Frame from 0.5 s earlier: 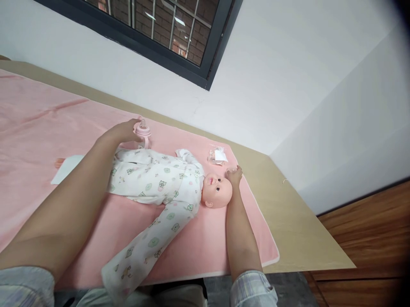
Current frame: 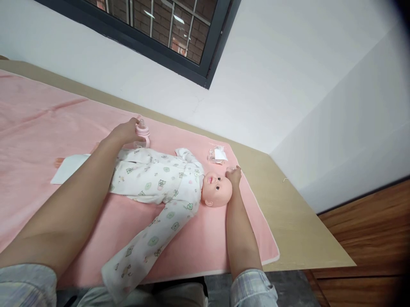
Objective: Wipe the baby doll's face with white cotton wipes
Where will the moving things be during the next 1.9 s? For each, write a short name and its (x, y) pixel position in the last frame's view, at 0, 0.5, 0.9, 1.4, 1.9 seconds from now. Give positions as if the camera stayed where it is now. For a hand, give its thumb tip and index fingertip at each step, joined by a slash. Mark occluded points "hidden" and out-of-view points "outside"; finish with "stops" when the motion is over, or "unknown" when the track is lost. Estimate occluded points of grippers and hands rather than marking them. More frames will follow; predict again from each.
baby bottle with pink handles: (142, 136) (158, 131) (175, 126) (201, 142) (205, 141)
clear bottle cap: (231, 169) (232, 168) (246, 153) (216, 135) (221, 134)
right hand: (229, 172)/(237, 166) (230, 171)/(238, 165) (241, 151)/(248, 150) (205, 143)/(219, 123) (201, 144)/(223, 124)

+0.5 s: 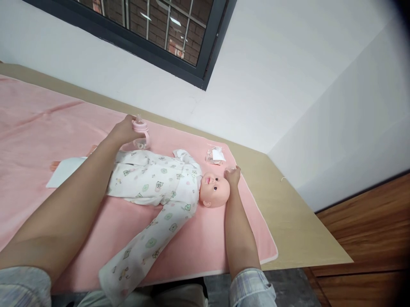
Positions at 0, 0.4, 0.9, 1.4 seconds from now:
baby bottle with pink handles: (155, 133) (172, 128) (198, 143) (202, 142)
clear bottle cap: (230, 169) (243, 154) (212, 136) (217, 135)
right hand: (228, 171)/(236, 166) (239, 152)/(246, 151) (202, 144)/(216, 124) (198, 145)/(219, 125)

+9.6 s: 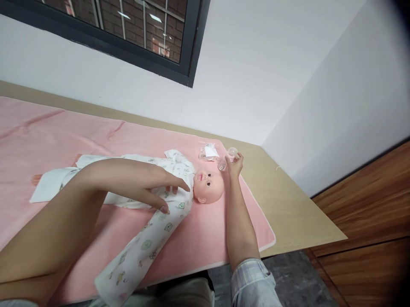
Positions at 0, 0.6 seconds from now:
baby bottle with pink handles: (225, 161) (227, 152)
clear bottle cap: (233, 153) (236, 143)
right hand: (227, 157)/(237, 152) (229, 146)/(240, 143)

